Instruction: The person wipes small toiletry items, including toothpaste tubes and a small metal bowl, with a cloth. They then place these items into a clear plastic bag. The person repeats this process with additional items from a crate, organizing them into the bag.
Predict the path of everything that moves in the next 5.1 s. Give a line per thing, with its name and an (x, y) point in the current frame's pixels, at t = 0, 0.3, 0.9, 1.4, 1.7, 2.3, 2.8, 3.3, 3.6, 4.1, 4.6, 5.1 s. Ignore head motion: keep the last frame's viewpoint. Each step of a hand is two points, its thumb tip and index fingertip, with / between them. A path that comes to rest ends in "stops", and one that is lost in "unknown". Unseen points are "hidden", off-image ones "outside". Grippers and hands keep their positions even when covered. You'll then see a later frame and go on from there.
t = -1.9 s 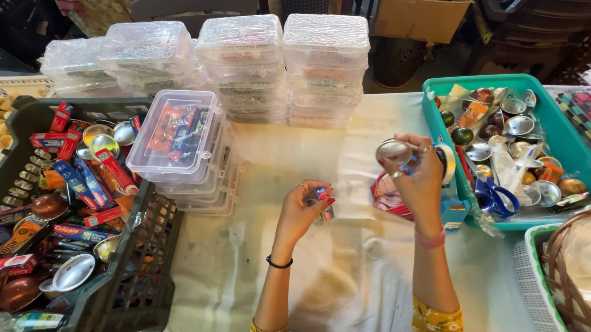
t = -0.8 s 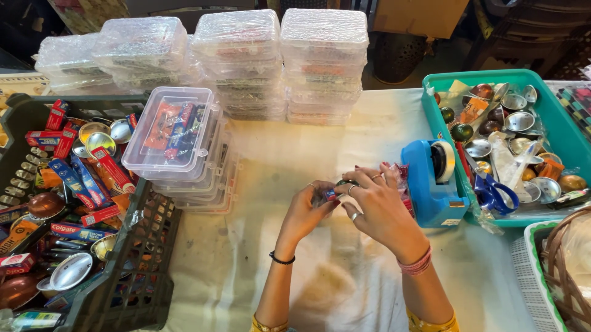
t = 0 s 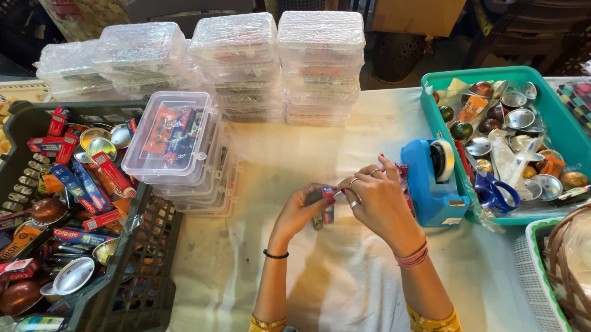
small metal bowl: (343, 196) (340, 195) (347, 205) (358, 201) (322, 206) hidden hidden hidden hidden (273, 157) stops
clear plastic bag of toiletries: (325, 206) (322, 202) (325, 200) (337, 193) (306, 189) (311, 187) (284, 180) (255, 150) (256, 146) (262, 152) stops
left hand: (330, 202)/(331, 197) (325, 197)/(331, 183) (313, 187)/(319, 171) (318, 187)/(322, 177) (296, 184)/(296, 178) (309, 197)/(288, 179) (314, 194)/(301, 176) (283, 162)/(273, 147) (287, 163)/(277, 146) (328, 215)/(295, 183) (67, 157)/(56, 148) (93, 183)/(93, 160)
right hand: (348, 192)/(343, 189) (344, 189)/(340, 186) (351, 197)/(355, 188) (363, 178)/(376, 175) (336, 184)/(342, 172) (327, 189)/(328, 183) (338, 175)/(351, 163) (336, 172)/(352, 157) (337, 174)/(352, 157) (340, 175)/(353, 159) (338, 173)/(349, 157) (333, 169)/(342, 153)

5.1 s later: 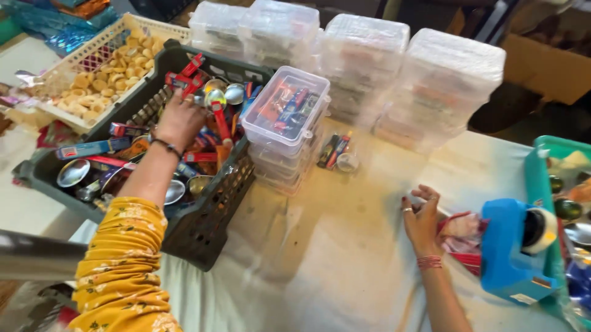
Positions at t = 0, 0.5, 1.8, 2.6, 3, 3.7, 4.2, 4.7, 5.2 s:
red and white cloth: (462, 238) (462, 238) (462, 238) (462, 238) (462, 238) (473, 240) (484, 239) (471, 238) (468, 234)
orange soap packet: hidden hidden hidden hidden hidden (206, 117) (425, 256) (419, 271) (423, 270)
small blue toothpaste box: hidden hidden (152, 78) (207, 107) (209, 113) (192, 83) (398, 211) (373, 223) (352, 230)
small dark green bottle: hidden hidden hidden hidden hidden hidden hidden (389, 255) (386, 228)
left hand: (197, 130)/(203, 111) (202, 136)/(174, 124) (169, 90)/(160, 95) (202, 126)/(190, 109) (205, 134)/(196, 121) (189, 102)/(175, 88) (409, 229)/(407, 209) (385, 236)/(377, 226) (432, 287)/(431, 245)
right hand: (405, 199)/(422, 187) (403, 200)/(420, 187) (401, 203)/(417, 188) (401, 203)/(415, 190) (401, 204)/(414, 191) (434, 254)/(445, 235) (455, 254)/(467, 252) (465, 260)/(463, 248) (465, 248)/(468, 238)

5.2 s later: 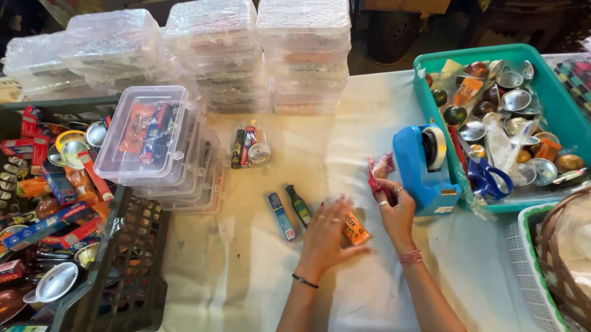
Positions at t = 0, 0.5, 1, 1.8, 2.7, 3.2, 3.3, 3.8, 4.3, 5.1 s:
red and white cloth: (380, 175) (381, 185) (346, 202) (337, 196) (327, 196) (333, 193) (341, 194) (339, 210) (321, 202) (349, 207)
orange soap packet: (353, 227) (339, 228) (332, 196) hidden (338, 197) (333, 219) (332, 225) (330, 214) (330, 193) (325, 207)
left hand: (359, 241)/(344, 205) (327, 211)/(341, 217) (318, 204)/(336, 195) (292, 204)/(331, 192) (296, 202)/(329, 195) (299, 201)/(330, 196) (299, 201)/(332, 195) (297, 200)/(330, 197) (291, 201)/(324, 191) (292, 200)/(322, 191)
right hand: (378, 191)/(377, 181) (385, 193)/(385, 187) (336, 233)/(328, 222) (324, 231)/(317, 209) (326, 232)/(318, 212) (334, 219)/(327, 202) (337, 219)/(333, 204) (341, 215)/(338, 210) (317, 238)/(311, 218) (354, 209)/(351, 200)

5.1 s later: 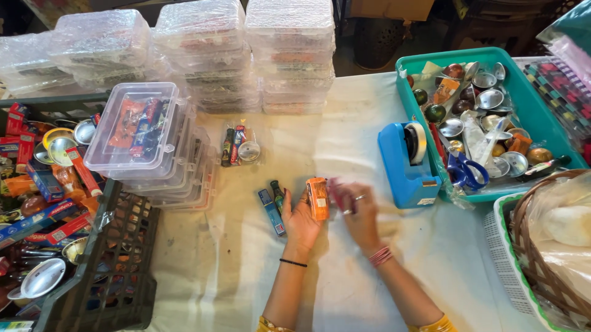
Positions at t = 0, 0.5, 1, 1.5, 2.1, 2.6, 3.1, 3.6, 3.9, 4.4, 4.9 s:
red and white cloth: (342, 196) (320, 194) (322, 213) (318, 194) (330, 192) (324, 192) (315, 209) (321, 212) (322, 211) (332, 214) (324, 197)
orange soap packet: (318, 198) (313, 186) (301, 191) (304, 192) (315, 192) (319, 188) (296, 195) (298, 197) (300, 197) (311, 193) (309, 185)
left hand: (285, 191)/(315, 181) (279, 193)/(312, 181) (265, 197)/(298, 179) (273, 194)/(305, 178) (292, 194)/(321, 193) (290, 192)/(325, 183) (259, 194)/(296, 180) (265, 192)/(299, 181) (264, 194)/(300, 180) (311, 195)/(311, 178) (289, 190)/(317, 182)
right hand: (346, 197)/(343, 188) (327, 220)/(317, 192) (322, 233)/(310, 219) (327, 219)/(314, 203) (332, 216)/(321, 196) (318, 219)/(310, 203) (314, 226)/(309, 203) (314, 226)/(314, 204) (315, 223)/(316, 203) (334, 202)/(333, 199) (329, 212)/(321, 204)

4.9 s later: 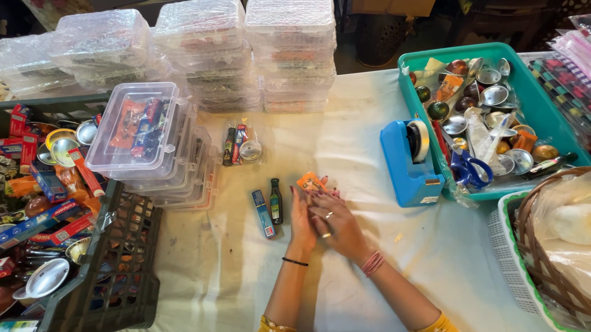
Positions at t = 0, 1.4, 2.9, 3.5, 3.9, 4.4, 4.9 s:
red and white cloth: (325, 195) (319, 201) (333, 192) (326, 220) (321, 201) (341, 200) (342, 210)
orange soap packet: (310, 184) (298, 194) (320, 187) (319, 188) (297, 189) (294, 195) (318, 193)
left hand: (290, 188)/(318, 181) (262, 201)/(294, 179) (297, 191)/(332, 183) (313, 195)/(333, 184) (270, 194)/(303, 178) (290, 190)/(297, 176) (329, 197)/(335, 185)
right hand: (329, 210)/(322, 202) (321, 223)/(314, 204) (332, 218)/(320, 193) (335, 214)/(325, 192) (328, 228)/(309, 206) (342, 203)/(333, 190) (341, 201)/(339, 194)

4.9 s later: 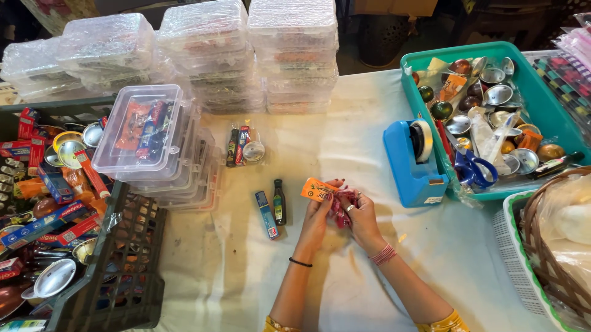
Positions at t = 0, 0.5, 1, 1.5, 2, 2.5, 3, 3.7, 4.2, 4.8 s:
red and white cloth: (343, 208) (360, 196) (350, 195) (352, 189) (356, 188) (347, 192) (365, 188) (322, 203) (332, 195) (350, 197)
orange soap packet: (319, 192) (321, 194) (341, 205) (344, 205) (344, 196) (337, 186) (350, 175) (362, 174) stops
small dark green bottle: (279, 203) (279, 203) (279, 203) (279, 203) (279, 203) (279, 203) (279, 203) (319, 225) (324, 213) (347, 228)
left hand: (329, 196)/(335, 183) (324, 196)/(326, 183) (346, 214)/(341, 212) (344, 207)/(346, 206) (338, 201)/(344, 195) (334, 199)/(331, 192) (315, 196)/(309, 190) (297, 197)/(325, 189) (312, 195)/(327, 187) (345, 206)/(345, 207)
right hand: (342, 199)/(340, 193) (367, 186)/(361, 184) (351, 191)/(348, 174) (356, 182)/(346, 180) (364, 180)/(348, 177) (351, 189)/(344, 184) (354, 187)/(354, 182) (323, 219)/(315, 203) (340, 209)/(330, 193) (349, 195)/(347, 191)

